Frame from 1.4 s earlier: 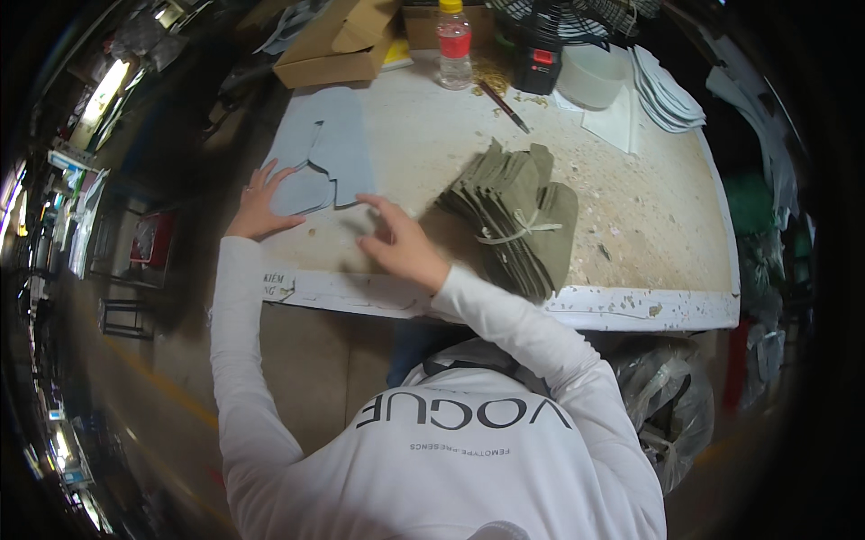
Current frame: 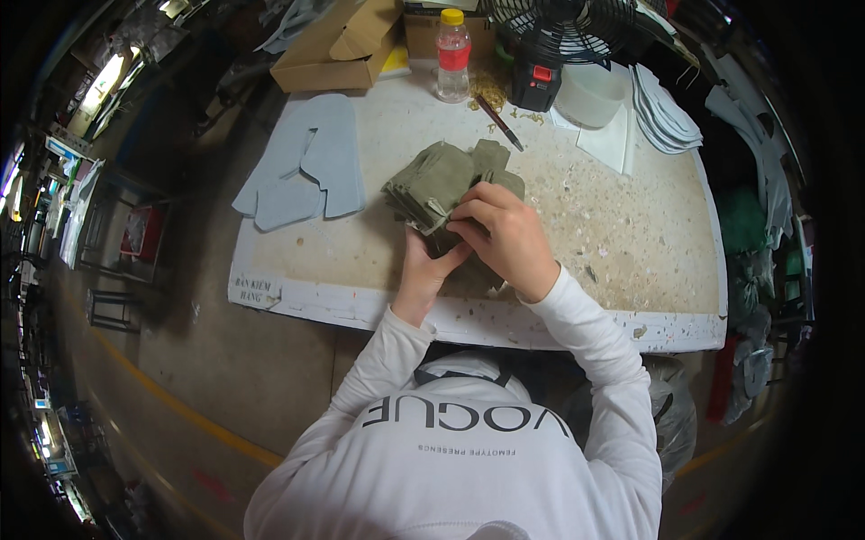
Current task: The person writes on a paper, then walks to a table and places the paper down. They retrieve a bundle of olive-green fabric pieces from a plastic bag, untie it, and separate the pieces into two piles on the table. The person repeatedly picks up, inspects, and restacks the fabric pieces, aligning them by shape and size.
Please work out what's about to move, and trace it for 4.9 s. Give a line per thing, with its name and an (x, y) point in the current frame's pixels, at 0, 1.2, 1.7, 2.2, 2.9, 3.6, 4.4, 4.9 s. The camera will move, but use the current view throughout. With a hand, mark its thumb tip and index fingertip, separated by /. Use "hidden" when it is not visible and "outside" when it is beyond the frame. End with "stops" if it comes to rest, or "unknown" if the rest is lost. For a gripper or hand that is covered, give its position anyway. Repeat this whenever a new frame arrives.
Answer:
small olive fabric stack: (446, 189) (456, 201) (469, 206) (459, 199) (534, 187) (463, 208) stops
pale fabric tie strip: (439, 225) (663, 129) (602, 226) hidden hidden (582, 181) stops
pale fabric tie strip: hidden hidden hidden hidden (538, 177) (493, 192) (632, 163) (674, 196)
left hand: (470, 243)/(436, 201) (456, 223)/(435, 193) (483, 234)/(446, 198) (426, 220)/(431, 202) (404, 220)/(373, 200) (456, 228)/(457, 200) (462, 229)/(458, 201) (461, 226)/(453, 196)
right hand: (459, 226)/(462, 219) (687, 132)/(673, 127) (593, 156)/(589, 155) (524, 134)/(528, 124) (565, 193)/(559, 169) (520, 201)/(525, 175) (640, 145)/(644, 158) (670, 187)/(666, 200)

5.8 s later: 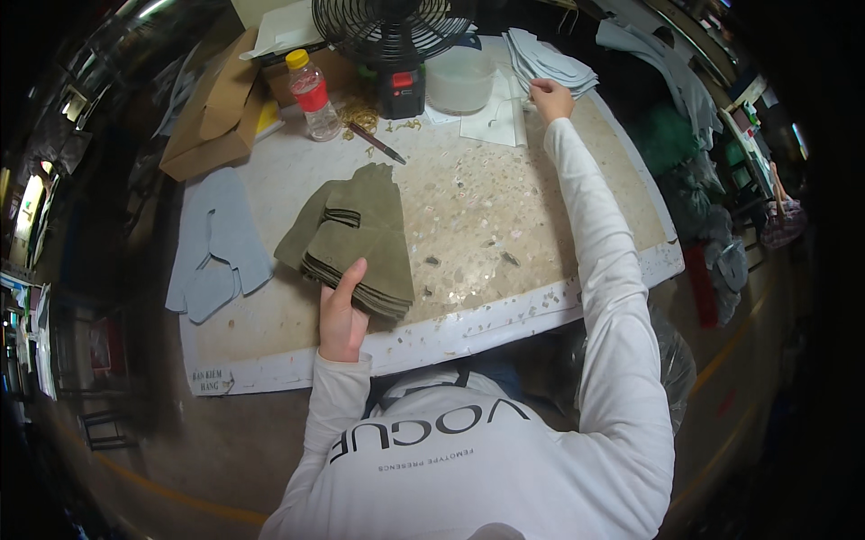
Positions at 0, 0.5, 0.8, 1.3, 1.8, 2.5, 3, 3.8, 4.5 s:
small olive fabric stack: (362, 243) (395, 233) (414, 249) (411, 246) (490, 226) (429, 241) (489, 237) (515, 237) (515, 237)
small olive fabric stack: hidden hidden hidden hidden (410, 269) (393, 275) (416, 270) (443, 269) (435, 292)
pale fabric tie strip: (527, 105) (489, 131) stops
left hand: (359, 264)/(347, 237) (341, 262)/(385, 233) (363, 275)/(402, 247) (363, 278)/(399, 250) (407, 294)/(400, 262) (409, 305)/(399, 265) (410, 291)/(404, 266) (391, 279)/(425, 255) (414, 316)/(389, 276)
right hand: (525, 86)/(527, 84) (406, 285)/(400, 241) (423, 276)/(425, 240) (410, 290)/(415, 243) (526, 225)/(529, 206) (445, 295)/(433, 279) (508, 264)/(516, 231) (526, 264)/(519, 233) (464, 276)/(468, 235)

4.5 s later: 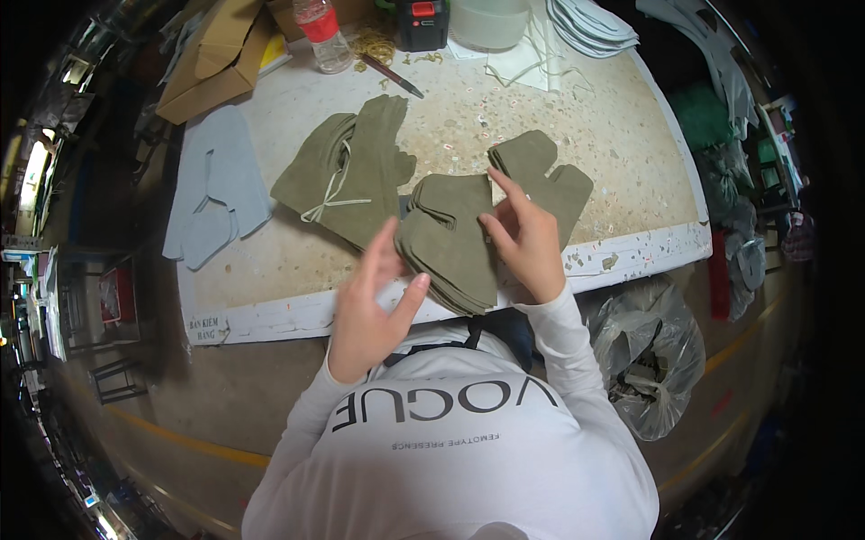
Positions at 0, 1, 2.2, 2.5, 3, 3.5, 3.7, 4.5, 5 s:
small olive fabric stack: (543, 182) (543, 182) (543, 182) (543, 182) (543, 182) (543, 182) (543, 182) (475, 88) (463, 91)
small olive fabric stack: (449, 240) (452, 223) (443, 233) (446, 215) (445, 201) (402, 96) stops
large olive fabric stack: (342, 173) (342, 173) (342, 173) (342, 173) (337, 175) (262, 222) (252, 231) (312, 206) (344, 211)
pale fabric tie strip: (328, 201) (328, 201) (328, 201) (328, 201) (316, 185) (308, 200) (306, 206) (294, 231) (331, 245)
left hand: (422, 266)/(398, 219) (462, 298)/(447, 201) (276, 210)/(264, 194) (299, 218)/(307, 211) (298, 184)/(308, 175) (214, 270)/(231, 224) (214, 278)/(225, 229) (308, 255)/(305, 204) (374, 266)/(336, 192)
right hand: (482, 225)/(490, 180) (458, 275)/(467, 212) (439, 314)/(440, 256) (444, 284)/(451, 228) (479, 275)/(461, 236) (428, 148)/(408, 113) (439, 160)/(432, 112) (461, 144)/(481, 103) (376, 233)/(369, 218)

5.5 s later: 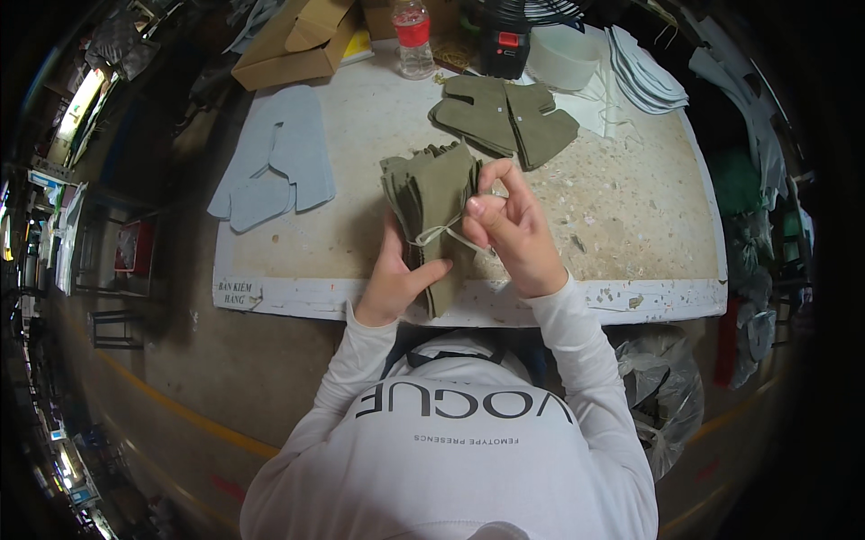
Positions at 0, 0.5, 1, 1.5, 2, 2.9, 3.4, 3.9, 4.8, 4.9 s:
large olive fabric stack: (432, 216) (436, 214) (443, 220) (417, 218) (390, 217) (407, 198) (418, 193) (420, 193) (393, 187) (421, 188)
large olive fabric stack: hidden hidden hidden hidden hidden (364, 220) (371, 223) (365, 217) (268, 249) (340, 221)
pale fabric tie strip: (439, 232) (445, 221) (467, 220) (638, 120) hidden hidden hidden hidden hidden hidden
left hand: (445, 263)/(416, 191) (444, 256)/(411, 189) (446, 263)/(407, 188) (406, 256)/(382, 196) (358, 240)/(350, 212) (356, 240)/(360, 210) (405, 254)/(370, 215) (402, 249)/(362, 205) (239, 263)/(241, 226) (301, 239)/(307, 195)
right hand: (467, 205)/(481, 185) (495, 217)/(509, 210) (547, 205)/(528, 214) (651, 102)/(644, 104) (528, 161)/(520, 138) (414, 263)/(418, 209) (438, 246)/(420, 212) (428, 246)/(395, 199) (438, 249)/(427, 217) (452, 272)/(417, 255)

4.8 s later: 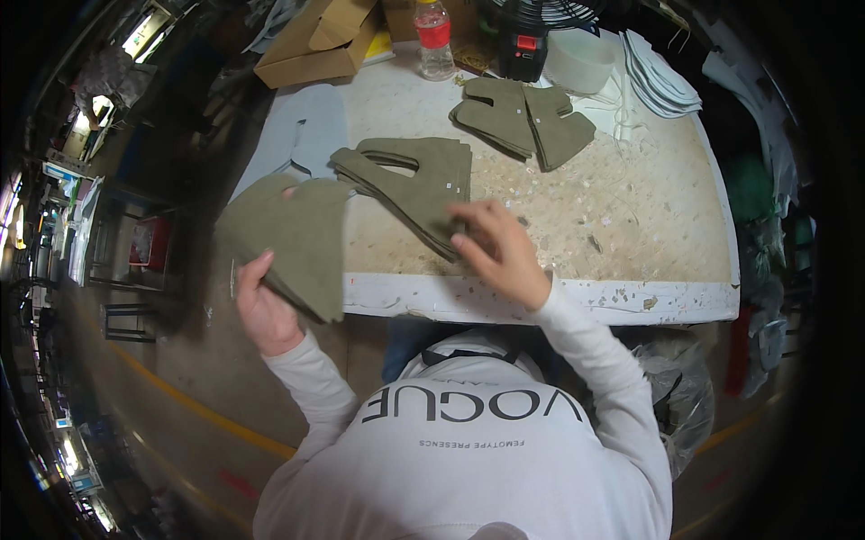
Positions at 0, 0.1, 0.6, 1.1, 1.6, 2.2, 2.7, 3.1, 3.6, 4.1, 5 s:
large olive fabric stack: (416, 182) (443, 184) (422, 180) (420, 175) (444, 229) (444, 231) (437, 232) (440, 233) (448, 243) (445, 241) (442, 233)
large olive fabric stack: (291, 240) (363, 214) (545, 217) (545, 214) (549, 224) stops
left hand: (261, 253)/(263, 218) (325, 231)/(331, 189) (454, 222)/(450, 173) (432, 234)/(453, 205) (459, 305)/(484, 274) (467, 310)/(474, 290) (468, 312)/(476, 292) (476, 313)/(482, 305) (471, 244)/(474, 219) (495, 266)/(499, 228) (505, 288)/(514, 232)
right hand: (458, 246)/(448, 214) (472, 267)/(438, 250) (583, 213)/(581, 198) (529, 294)/(523, 248) (544, 296)/(529, 256) (532, 315)/(533, 283) (548, 301)/(535, 270) (565, 275)/(559, 250) (525, 320)/(510, 300) (523, 310)/(521, 280) (551, 238)/(554, 208)

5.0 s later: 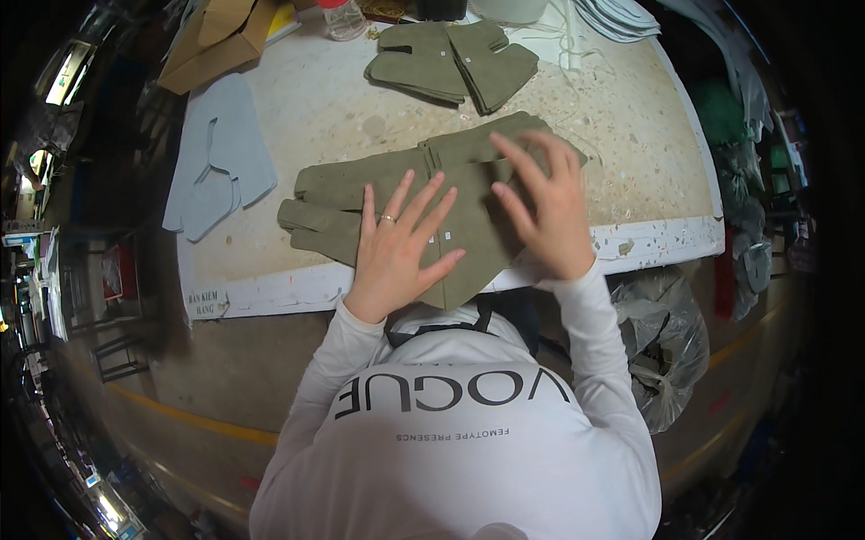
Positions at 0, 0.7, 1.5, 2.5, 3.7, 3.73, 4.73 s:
right hand: (499, 191)/(498, 157) (467, 218)/(474, 198) (477, 229)/(476, 214) (480, 226)/(476, 212) (475, 232)/(464, 212) (459, 226)/(445, 204) (504, 180)/(500, 156)

